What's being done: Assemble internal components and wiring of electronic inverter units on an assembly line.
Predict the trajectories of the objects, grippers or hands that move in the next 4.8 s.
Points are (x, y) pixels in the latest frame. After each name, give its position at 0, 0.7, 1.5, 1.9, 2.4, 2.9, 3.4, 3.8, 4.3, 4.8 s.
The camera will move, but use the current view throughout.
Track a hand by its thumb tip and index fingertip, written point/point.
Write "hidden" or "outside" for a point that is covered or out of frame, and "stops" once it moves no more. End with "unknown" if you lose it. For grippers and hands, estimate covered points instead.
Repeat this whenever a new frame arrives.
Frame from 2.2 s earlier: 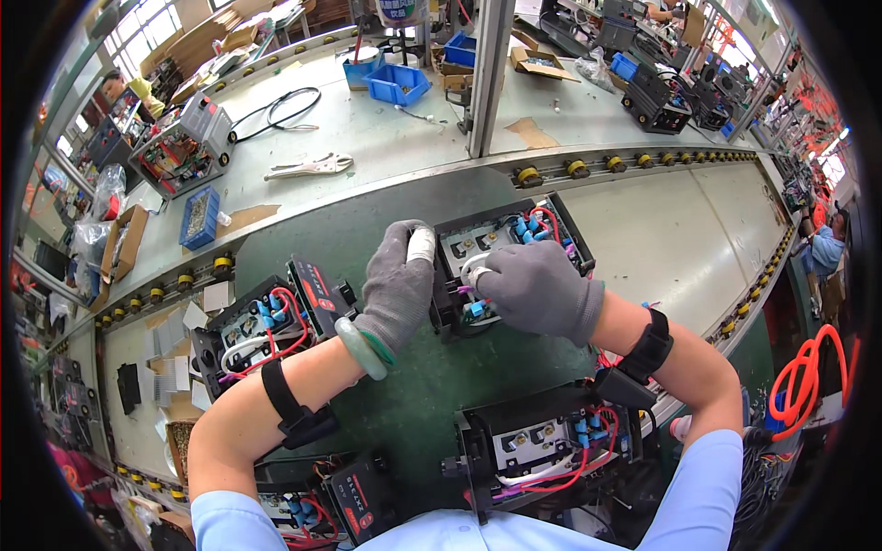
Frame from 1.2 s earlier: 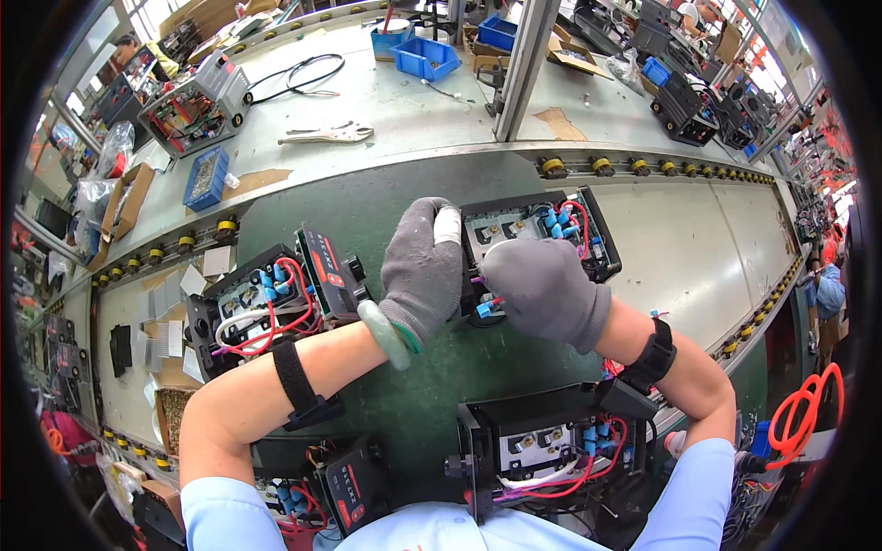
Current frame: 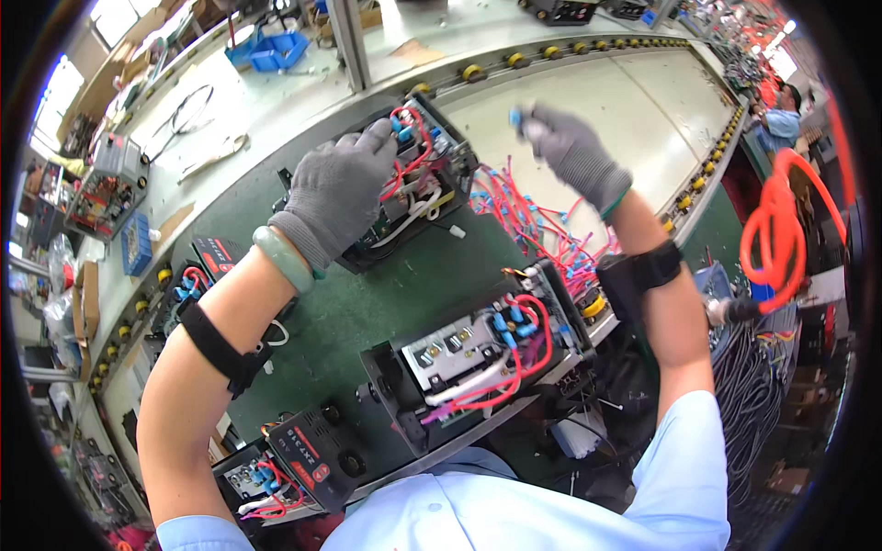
small blue connector: (517, 118) (394, 142) hidden hidden hidden hidden hidden hidden hidden hidden
left hand: (366, 177)/(387, 141) (369, 146)/(374, 133) (374, 149)/(368, 149) (388, 149)/(373, 148) (389, 149)/(372, 146) (359, 123)/(342, 112) (214, 525)/(197, 502) (302, 474)/(285, 457) (325, 410)/(308, 383) (276, 415)/(265, 372)
right hand: (526, 129)/(517, 122) (397, 157)/(424, 160) (417, 143)/(445, 150) (437, 155)/(451, 155) (436, 154)/(443, 152) (417, 158)/(442, 163) (577, 409)/(560, 404) (369, 440)/(367, 408) (454, 451)/(448, 421) (755, 445)/(763, 448)

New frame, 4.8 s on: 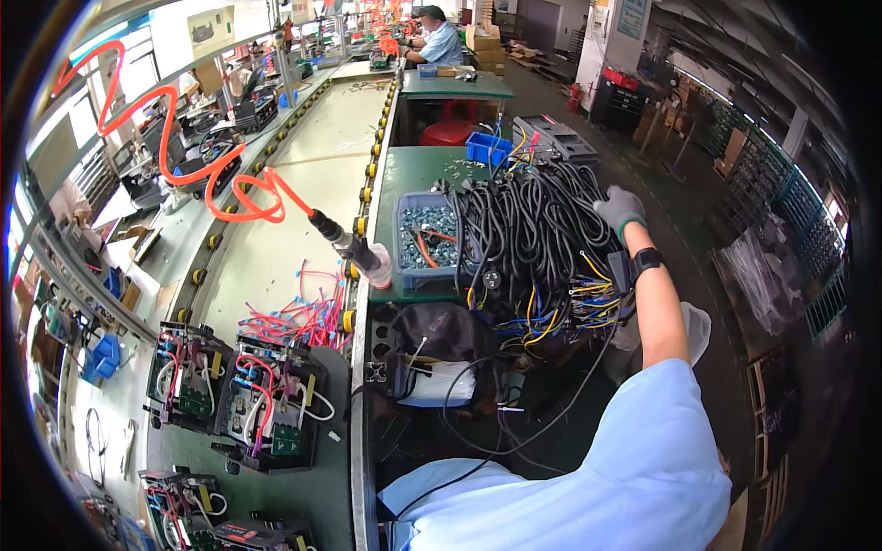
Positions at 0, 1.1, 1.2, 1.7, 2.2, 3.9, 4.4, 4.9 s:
coiled black power cord: (595, 200) (608, 136) (587, 129) (154, 487) hidden hidden hidden hidden
bunch of black power cords: hidden hidden hidden hidden (569, 208) (548, 123) (491, 187) outside
left hand: (236, 536)/(213, 517) outside/(158, 525) outside/(167, 526) (176, 488)/(202, 453) unknown
right hand: (597, 202)/(610, 191) (613, 151)/(604, 146) (607, 151)/(587, 136) (291, 510)/(226, 460) (573, 215)/(590, 198) (540, 118)/(547, 125) (499, 185)/(496, 170) (573, 20)/(586, 8)

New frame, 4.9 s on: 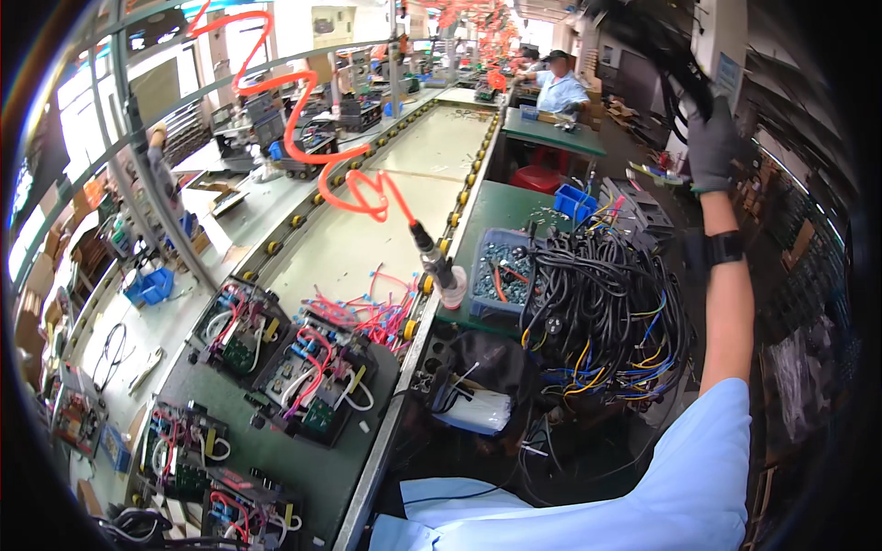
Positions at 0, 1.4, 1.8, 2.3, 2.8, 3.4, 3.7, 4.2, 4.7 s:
coiled black power cord: (135, 526) hidden outside outside outside outside outside outside outside
bunch of black power cords: (673, 69) (200, 505) stops
right hand: (686, 96)/(698, 85) outside (172, 489)/(175, 476) outside outside outside outside outside outside

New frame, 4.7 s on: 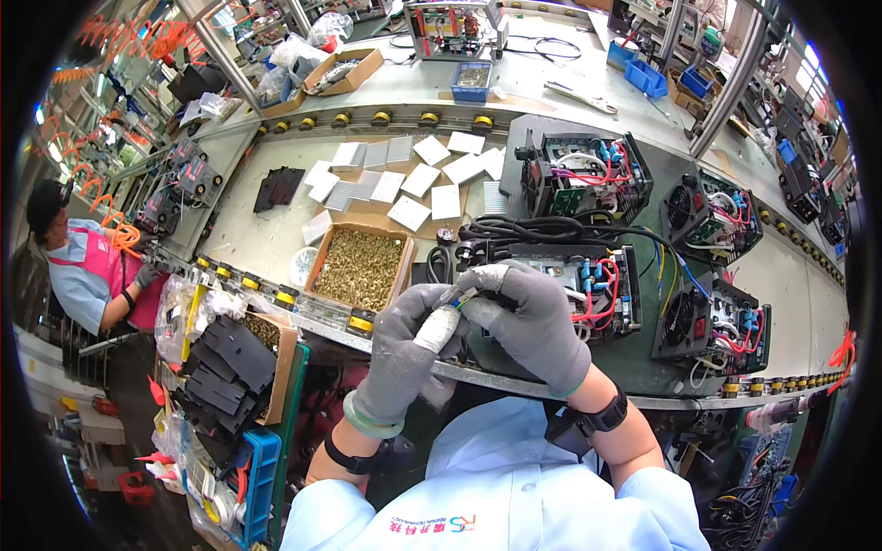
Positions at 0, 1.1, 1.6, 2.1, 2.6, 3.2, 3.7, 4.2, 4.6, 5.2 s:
coiled black power cord: (440, 271) (437, 295) (423, 281) (434, 301) (425, 309) (434, 310) (424, 302) (424, 298) (424, 301) (428, 306)
left hand: (448, 312)/(459, 302) (435, 344)/(450, 321) (426, 328)/(438, 320) (445, 429)/(454, 405) (376, 376)/(379, 357) (374, 296)/(386, 295) (443, 345)/(455, 336) (438, 327)/(455, 326) (450, 345)/(463, 349) (445, 358)/(467, 356)
right hand: (470, 304)/(464, 279) (480, 255)/(466, 247) (439, 341)/(439, 293) (422, 370)/(410, 348) (421, 368)/(404, 355) (438, 385)/(429, 378) (454, 361)/(434, 347) (434, 369)/(436, 364) (446, 379)/(445, 384) (437, 393)/(440, 391)

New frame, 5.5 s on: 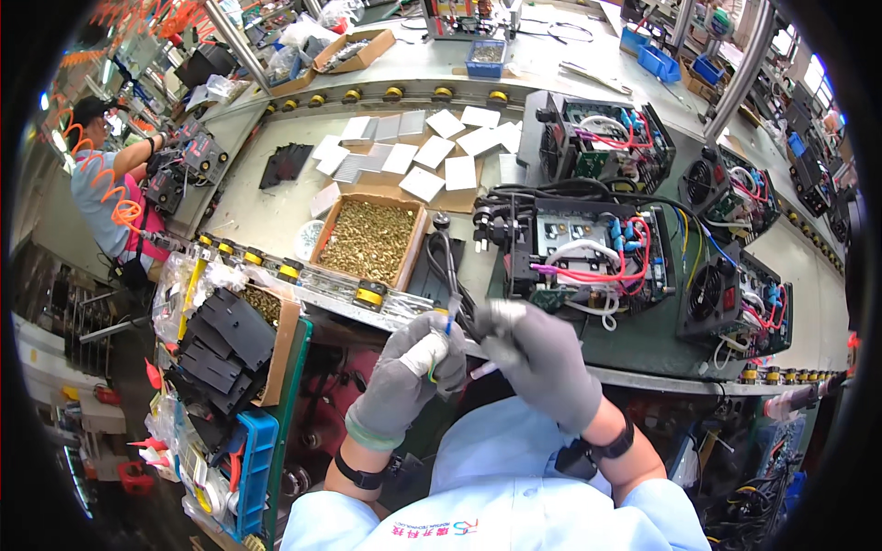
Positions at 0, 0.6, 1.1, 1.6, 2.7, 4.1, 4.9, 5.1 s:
coiled black power cord: (446, 275) (456, 265) (458, 262) (458, 260) (452, 269) (464, 263) (440, 250) (455, 283)
left hand: (438, 343)/(455, 348) (448, 346)/(460, 359) (443, 343)/(453, 353) (460, 325)/(474, 331) (471, 326)/(485, 330) (478, 338)/(487, 317) (486, 290)/(488, 276) (471, 240)/(470, 236)
right hand: (489, 345)/(481, 316) (448, 331)/(451, 339) (447, 333)/(440, 326) (467, 306)/(455, 311) (500, 318)/(501, 292) (480, 335)/(482, 321) (514, 297)/(512, 268) (529, 243)/(522, 215)

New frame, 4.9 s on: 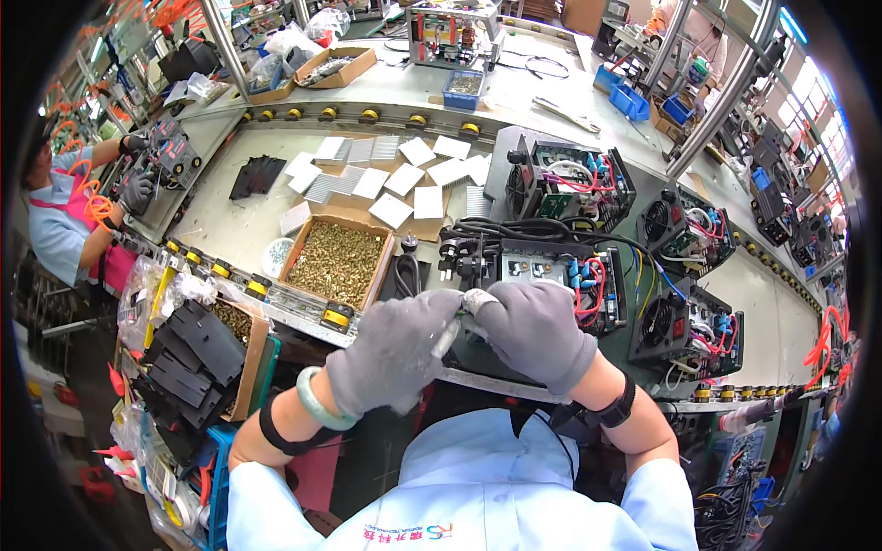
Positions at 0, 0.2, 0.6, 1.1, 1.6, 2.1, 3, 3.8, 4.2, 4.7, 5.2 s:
coiled black power cord: (409, 282) (421, 312) (417, 307) (417, 313) (417, 310) (413, 311) (415, 311) (416, 308) (415, 312) (419, 309) (426, 304)
left hand: (451, 320)/(453, 308) (437, 272)/(437, 269) (440, 280)/(449, 278) (446, 274)/(457, 268) (449, 286)/(461, 282) (431, 251)/(440, 249) (426, 275)/(434, 293) (448, 276)/(446, 289) (449, 270)/(442, 277) (455, 268)/(456, 277) (455, 247)/(469, 252)
right hand: (476, 327)/(475, 302) (491, 279)/(486, 253) (502, 282)/(500, 264) (504, 281)/(500, 263) (506, 282)/(501, 262) (491, 267)/(492, 243) (448, 281)/(453, 277) (500, 282)/(491, 245) stops

